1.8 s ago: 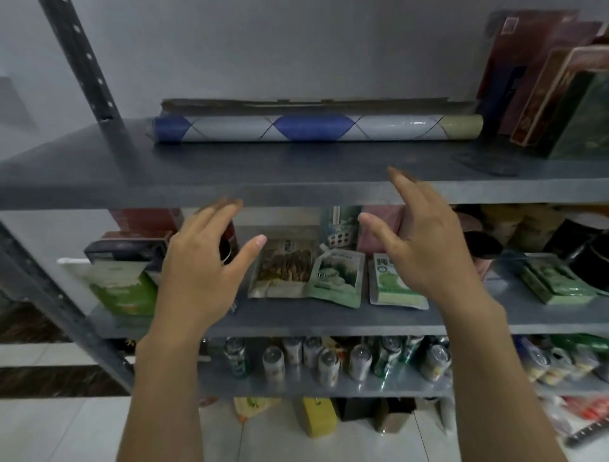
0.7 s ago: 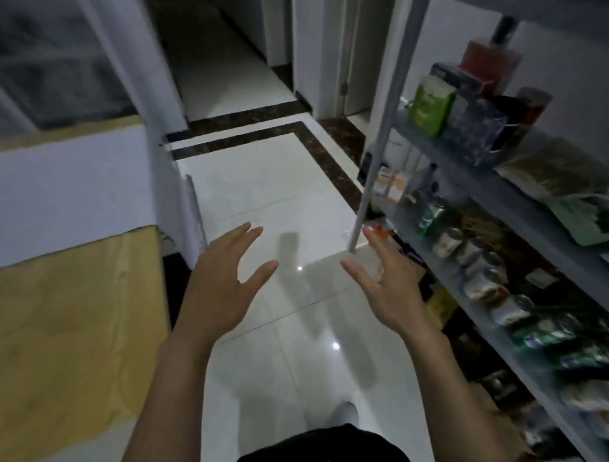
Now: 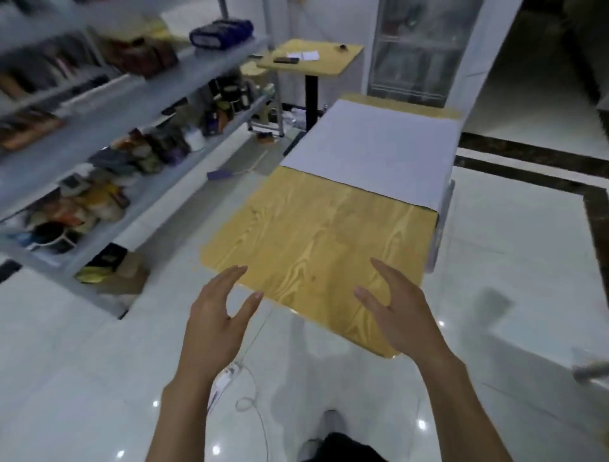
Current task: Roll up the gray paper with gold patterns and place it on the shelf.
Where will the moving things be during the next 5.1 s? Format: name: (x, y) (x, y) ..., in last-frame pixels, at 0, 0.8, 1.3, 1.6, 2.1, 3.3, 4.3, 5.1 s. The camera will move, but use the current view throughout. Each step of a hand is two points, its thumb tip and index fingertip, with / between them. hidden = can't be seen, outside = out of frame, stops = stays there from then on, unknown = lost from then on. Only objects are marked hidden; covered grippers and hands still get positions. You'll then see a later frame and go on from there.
left hand: (260, 293)/(249, 267) (125, 239)/(116, 227) (81, 199)/(73, 189) (81, 169)/(73, 163) (105, 138)/(104, 140) (204, 93)/(210, 89) (277, 113)/(288, 113) (290, 137)/(300, 140)
right hand: (356, 284)/(371, 255) (198, 212)/(214, 189) (136, 178)/(155, 162) (130, 148)/(145, 137) (136, 140)/(155, 130) (221, 99)/(245, 107) (274, 118)/(284, 129) (283, 145)/(289, 152)

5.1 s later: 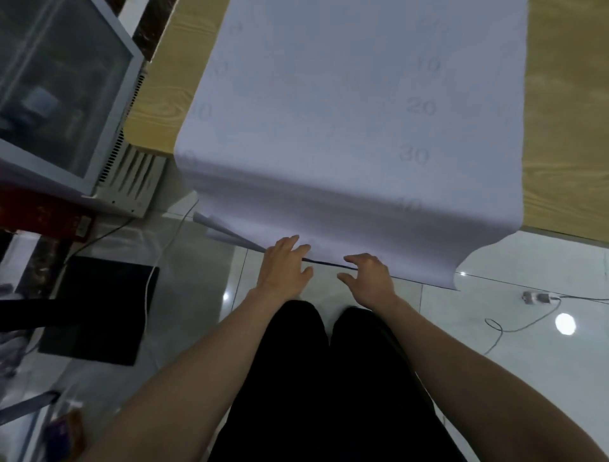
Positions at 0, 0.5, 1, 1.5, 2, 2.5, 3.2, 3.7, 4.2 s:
left hand: (312, 263)/(307, 240) (313, 260)/(311, 240) (315, 264)/(313, 241) (313, 276)/(312, 258) (314, 256)/(311, 241) (320, 254)/(319, 225) (316, 260)/(314, 232) (316, 248)/(312, 223) (313, 240)/(310, 216)
right hand: (338, 273)/(345, 257) (349, 262)/(346, 266) (352, 261)/(352, 269) (357, 264)/(357, 274) (341, 264)/(357, 275) (354, 245)/(366, 263) (352, 246)/(372, 259) (353, 256)/(365, 248) (356, 255)/(370, 243)

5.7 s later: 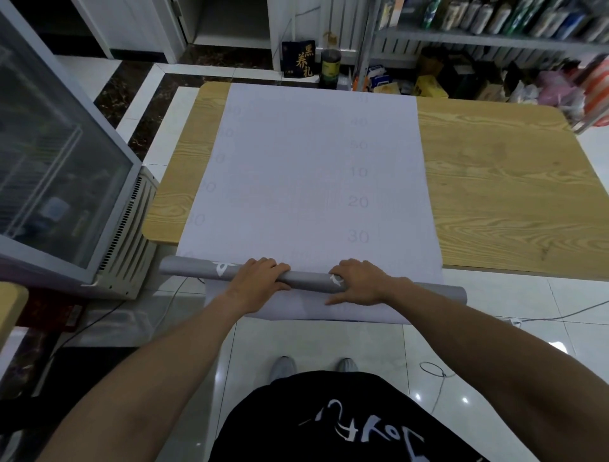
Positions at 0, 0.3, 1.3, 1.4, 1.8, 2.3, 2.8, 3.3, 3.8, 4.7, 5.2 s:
left hand: (288, 281)/(286, 267) (291, 283)/(287, 263) (286, 271)/(281, 269) (290, 274)/(285, 266) (289, 280)/(289, 260) (288, 272)/(282, 263) (287, 271)/(280, 259) (287, 270)/(278, 251) (277, 248)/(273, 246) (290, 238)/(277, 225) (289, 226)/(275, 225)
right hand: (326, 298)/(334, 277) (329, 287)/(333, 273) (336, 295)/(339, 269) (338, 288)/(340, 268) (337, 297)/(338, 272) (337, 283)/(343, 270) (344, 277)/(349, 261) (345, 273)/(350, 256) (343, 267)/(346, 243) (349, 239)/(359, 233) (350, 238)/(363, 232)

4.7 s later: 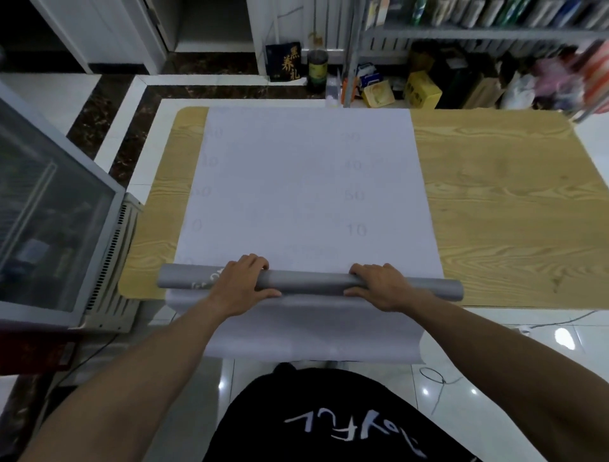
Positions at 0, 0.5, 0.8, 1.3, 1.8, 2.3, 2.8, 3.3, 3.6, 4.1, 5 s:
left hand: (279, 289)/(265, 273) (277, 275)/(263, 274) (279, 287)/(268, 264) (278, 289)/(265, 272) (277, 281)/(266, 261) (274, 277)/(264, 269) (274, 278)/(268, 264) (276, 285)/(266, 268) (274, 274)/(264, 266) (274, 279)/(264, 266) (275, 278)/(262, 260)
right hand: (344, 287)/(355, 277) (345, 285)/(359, 274) (342, 279)/(351, 266) (339, 281)/(350, 267) (342, 277)/(354, 265) (343, 286)/(354, 266) (347, 288)/(353, 261) stops

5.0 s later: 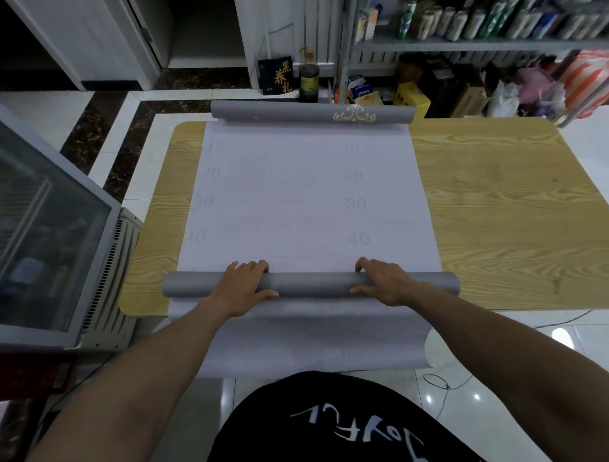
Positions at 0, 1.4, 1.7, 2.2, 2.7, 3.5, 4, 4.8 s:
right hand: (350, 288)/(359, 270) (352, 304)/(360, 277) (352, 291)/(363, 275) (354, 290)/(365, 272) (356, 288)/(364, 268) (357, 292)/(365, 269) stops

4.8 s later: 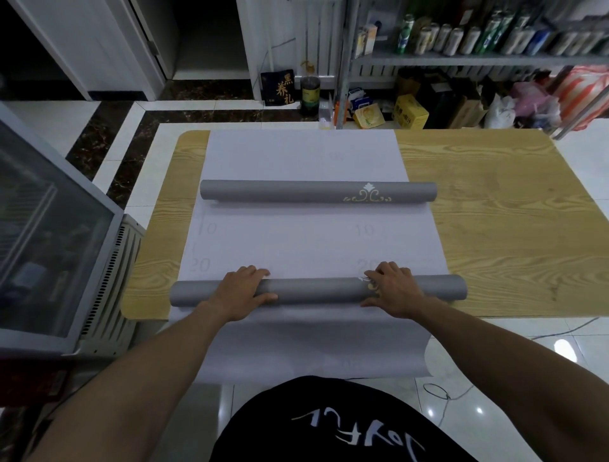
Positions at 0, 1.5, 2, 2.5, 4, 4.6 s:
left hand: (276, 294)/(267, 272) (274, 292)/(264, 276) (271, 301)/(262, 283) (271, 294)/(263, 280) (271, 299)/(262, 271) (270, 305)/(260, 283)

